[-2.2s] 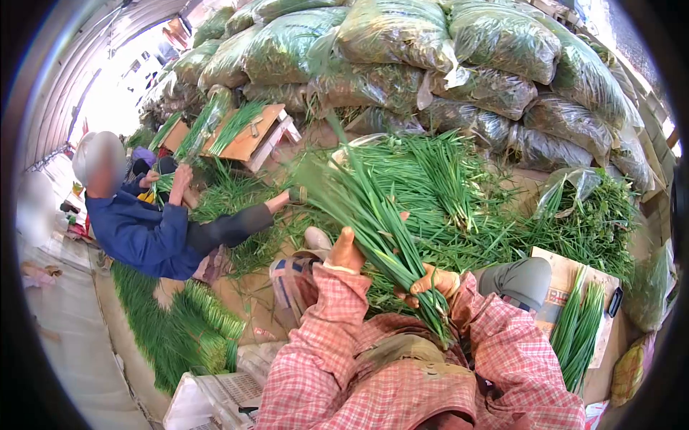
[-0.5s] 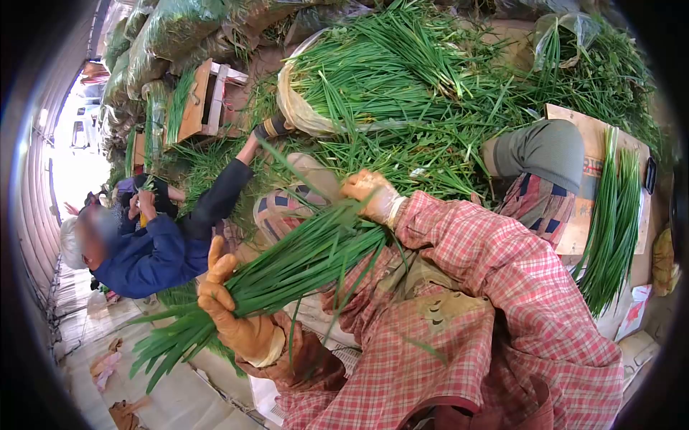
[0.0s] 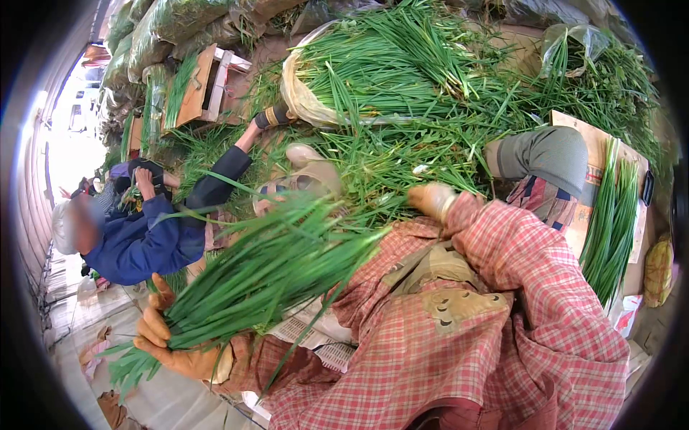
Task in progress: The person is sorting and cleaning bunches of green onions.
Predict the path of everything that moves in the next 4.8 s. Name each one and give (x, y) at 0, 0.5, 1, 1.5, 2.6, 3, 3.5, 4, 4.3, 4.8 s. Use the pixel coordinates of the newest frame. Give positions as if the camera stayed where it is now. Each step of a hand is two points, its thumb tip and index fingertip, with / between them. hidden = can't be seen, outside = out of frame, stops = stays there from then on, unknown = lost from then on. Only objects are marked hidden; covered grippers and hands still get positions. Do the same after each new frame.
bunch of green onions: (253, 277) (280, 225) (312, 239) (313, 242) (307, 245) (296, 248) (266, 258) (275, 235) stops
left hand: (139, 332)/(144, 320) (118, 204)/(140, 229) (213, 268)/(225, 272) (228, 272)/(240, 278) (234, 287)/(245, 287) (218, 289)/(233, 293) (198, 283)/(215, 285) (190, 278)/(206, 279) (202, 280)/(217, 282) (203, 276)/(216, 277)
right hand: (415, 202)/(412, 196) (298, 222)/(273, 221) (424, 159)/(428, 173) (545, 105)/(543, 101) (512, 84)/(504, 82) (323, 222)/(348, 181) (304, 235)/(297, 212) (450, 110)/(448, 107) (338, 168)/(342, 154) (290, 184)/(293, 181)

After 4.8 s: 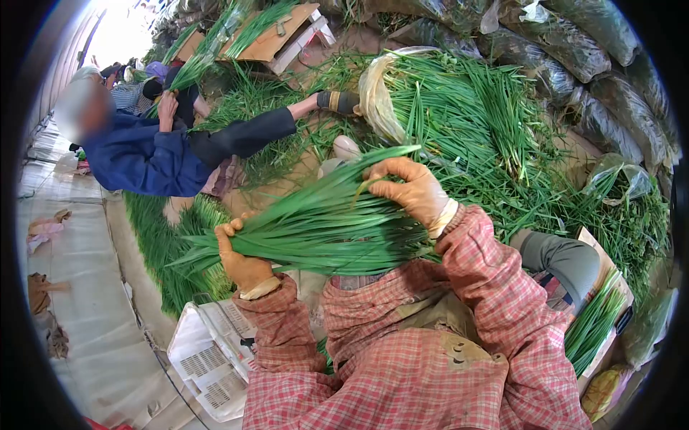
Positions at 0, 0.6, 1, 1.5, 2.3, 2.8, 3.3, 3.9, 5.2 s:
bunch of green onions: (318, 224) (335, 222) (336, 219) (325, 216) (331, 222) (321, 233) (326, 220) (329, 226) (335, 230)
left hand: (214, 228)/(230, 236) (242, 237)/(252, 245) (258, 243)/(264, 247) (256, 241)/(267, 242) (262, 242)/(268, 237) (257, 247)/(270, 240) (252, 245)/(262, 236) (223, 232)/(238, 252) (210, 233)/(243, 258)
right hand: (373, 186)/(375, 183) (475, 201)/(485, 145) (536, 171)/(532, 174) (374, 245)/(379, 216) (567, 227)/(567, 220) (419, 240)/(417, 244) (459, 216)/(456, 192) (447, 136)/(453, 149) (463, 252)/(458, 245)

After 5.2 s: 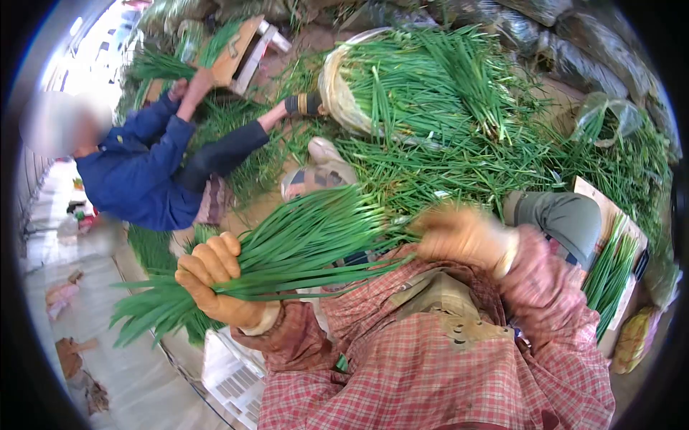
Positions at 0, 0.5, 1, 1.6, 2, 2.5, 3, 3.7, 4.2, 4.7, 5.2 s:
bunch of green onions: (285, 247) (511, 208) (578, 203) (523, 222) (518, 217) (499, 207) (504, 218) (474, 223) (616, 229) (621, 304) (611, 299)
left hand: (178, 275)/(212, 288) (505, 328)/(506, 322) (424, 171)/(416, 145) (548, 169)/(535, 163) (411, 177)/(387, 149) (347, 181)/(339, 174) (398, 121)/(389, 114) (466, 180)/(469, 166) (614, 175)/(618, 180) (620, 276)/(628, 293) (617, 299)/(617, 307)
right hand: (433, 237)/(429, 230) (539, 172)/(474, 135) (558, 260)/(548, 237) (502, 273)/(497, 245) (499, 267)/(496, 235) (487, 252)/(495, 214) (490, 266)/(496, 229) (497, 267)/(508, 216) (602, 252)/(619, 178) (614, 305)/(618, 284) (602, 319)/(619, 283)

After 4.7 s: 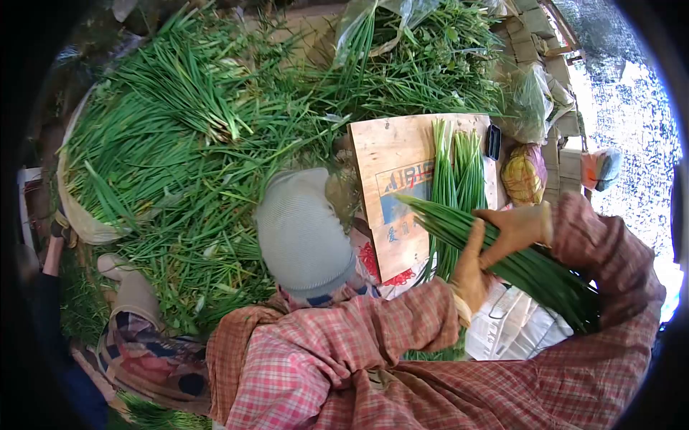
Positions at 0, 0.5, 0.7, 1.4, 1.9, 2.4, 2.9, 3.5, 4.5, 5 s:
bunch of green onions: (495, 249) (476, 251) (477, 271) (286, 371) (290, 374) (288, 367) (281, 366) (275, 372) (284, 368) (243, 322)
left hand: (476, 222)/(500, 226) (486, 250)/(490, 245) (479, 287)/(468, 244) (224, 401)/(201, 360) (224, 377)/(200, 345) (227, 359)/(212, 322) (201, 358)/(185, 345) (225, 369)/(202, 337) (221, 363)/(202, 319) (106, 343)/(113, 339)
right hand: (484, 267)/(477, 218) (475, 285)/(479, 224) (459, 326)/(472, 248) (321, 390)/(273, 349) (237, 373)/(239, 349) (238, 332)/(244, 325) (259, 336)/(243, 319) (224, 351)/(228, 341) (265, 351)/(257, 346) (276, 290)/(258, 273)

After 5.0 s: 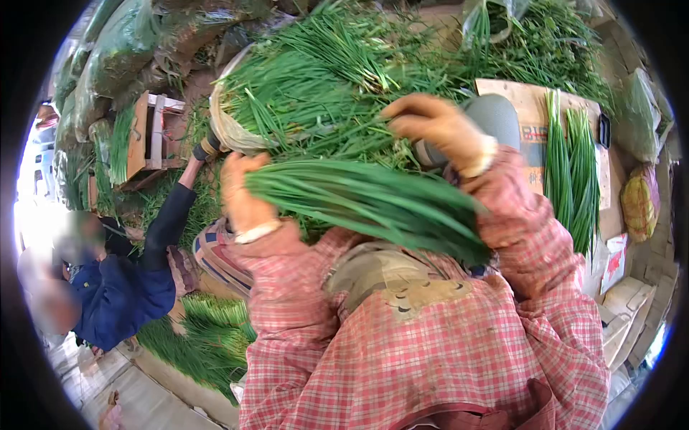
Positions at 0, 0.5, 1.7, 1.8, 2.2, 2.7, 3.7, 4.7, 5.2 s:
bunch of green onions: (361, 202) (215, 155) (562, 170) (565, 168) (573, 148) stops
bunch of green onions: (353, 52) (353, 52) (353, 52) (353, 52) (353, 52) (331, 38) (293, 52) (261, 182) (255, 200)
left hand: (233, 159)/(242, 162) (120, 246)/(125, 244) (353, 130)/(339, 103) (348, 148)/(335, 122) (355, 198)/(345, 183) (351, 193)/(342, 178) (336, 92)/(331, 92) (199, 178)/(218, 135) (177, 190)/(189, 148)
right hand: (404, 124)/(393, 119) (395, 191)/(385, 183) (565, 138)/(588, 121) (563, 120)/(581, 96) (361, 69)/(383, 40) (363, 62)/(368, 45) (328, 77)/(325, 73) (349, 229)/(341, 219) (363, 221)/(348, 213)

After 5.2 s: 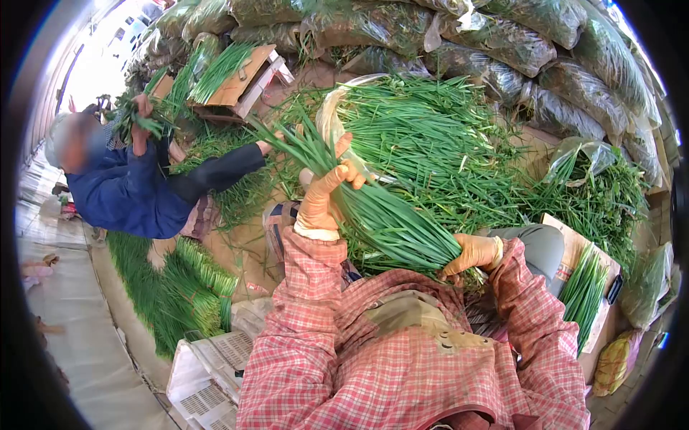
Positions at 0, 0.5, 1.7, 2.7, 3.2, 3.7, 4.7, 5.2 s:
bunch of green onions: (382, 217) (391, 238) (295, 275) (313, 272) (317, 270) (324, 266) (318, 264) (317, 266)
left hand: (341, 167)/(352, 137) (321, 176)/(341, 216) (191, 279)/(211, 288) (249, 302)/(259, 309) (239, 299)/(248, 301) (241, 300)/(254, 305) (268, 301)/(288, 294) (266, 301)/(287, 291)
right hand: (445, 278)/(432, 267) (453, 288)/(435, 266) (433, 229)/(434, 227) (418, 231)/(421, 218) (407, 258)/(403, 265) (374, 216)/(393, 208) (502, 207)/(505, 198) (384, 214)/(389, 210)

